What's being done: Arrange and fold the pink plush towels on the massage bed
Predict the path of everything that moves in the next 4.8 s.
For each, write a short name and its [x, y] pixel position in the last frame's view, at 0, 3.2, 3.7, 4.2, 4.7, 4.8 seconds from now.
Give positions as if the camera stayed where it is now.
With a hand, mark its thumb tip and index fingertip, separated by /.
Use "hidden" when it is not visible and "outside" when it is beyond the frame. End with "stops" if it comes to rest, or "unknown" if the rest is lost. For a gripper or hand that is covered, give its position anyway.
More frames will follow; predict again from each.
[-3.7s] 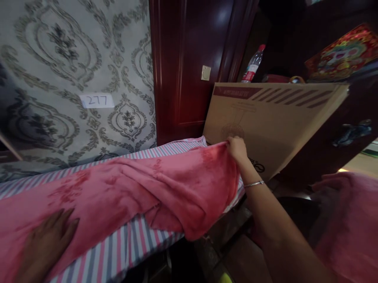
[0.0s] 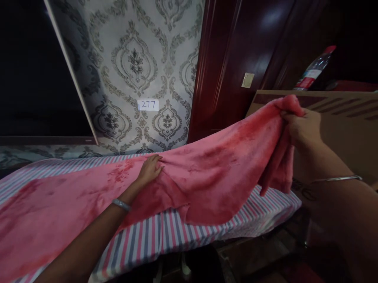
long pink plush towel: [151, 185] [151, 174] [150, 175] [163, 166] [160, 171] [159, 172]
left hand: [161, 166]/[162, 159] [168, 193]/[172, 193] [167, 205]/[173, 202] [164, 170]/[168, 165] [161, 192]/[165, 189] [162, 193]/[167, 188]
right hand: [280, 115]/[280, 114] [258, 173]/[258, 172] [265, 183]/[264, 185] [264, 166]/[262, 169] [265, 185]/[265, 185] [264, 186]/[265, 187]

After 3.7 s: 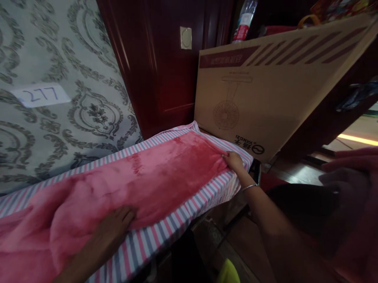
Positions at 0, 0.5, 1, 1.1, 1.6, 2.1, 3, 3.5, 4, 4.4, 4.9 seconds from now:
long pink plush towel: [77, 206] [89, 188] [97, 192] [95, 193] [87, 197] [83, 198] [78, 212] [81, 203] [98, 207] [121, 201] [123, 194]
left hand: [121, 227]/[132, 217] [96, 191]/[106, 180] [110, 214]/[119, 206] [112, 215]/[121, 204] [119, 215]/[129, 208] [112, 198]/[122, 192] [123, 216]/[131, 215] [119, 214]/[125, 212] unknown
right hand: [223, 156]/[223, 158] [219, 140]/[218, 143] [223, 157]/[224, 157] [223, 158]/[224, 159] [228, 158]/[230, 157] [226, 159]/[229, 158] unknown

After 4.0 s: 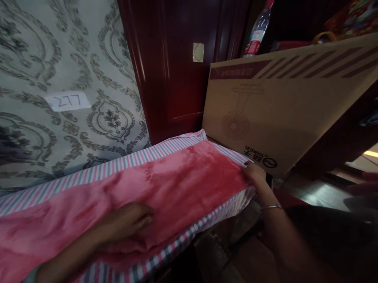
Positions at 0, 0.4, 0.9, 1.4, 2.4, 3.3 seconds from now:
long pink plush towel: [103, 208] [126, 204] [128, 198] [136, 198] [122, 200] [144, 194]
right hand: [241, 167]/[241, 165] [213, 145]/[212, 144] [206, 141]/[207, 141] [211, 144]/[211, 142] [240, 167]/[242, 167] [233, 165]/[236, 166]

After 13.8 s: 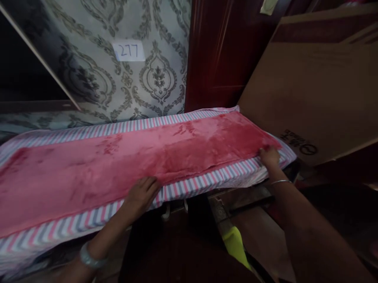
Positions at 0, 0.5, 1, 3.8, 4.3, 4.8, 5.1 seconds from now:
long pink plush towel: [136, 159] [145, 156] [145, 154] [157, 156] [157, 159] [159, 157] [163, 157]
left hand: [155, 190]/[160, 185] [163, 184]/[165, 181] [165, 179]/[166, 179] [144, 137]/[143, 133] [146, 138]/[146, 135] [153, 131]/[148, 126] [162, 143]/[164, 134]
right hand: [260, 149]/[264, 147] [264, 146]/[275, 146] unknown

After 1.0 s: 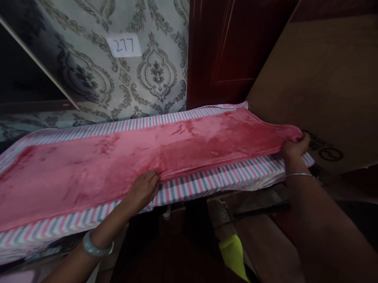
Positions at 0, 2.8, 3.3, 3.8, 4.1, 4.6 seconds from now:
long pink plush towel: [139, 156] [158, 155] [158, 158] [159, 156] [164, 156] [163, 154]
left hand: [158, 182]/[160, 182] [143, 136]/[143, 131] [145, 137]/[145, 133] [151, 130]/[147, 124] [161, 142]/[164, 133] [164, 143]/[168, 133]

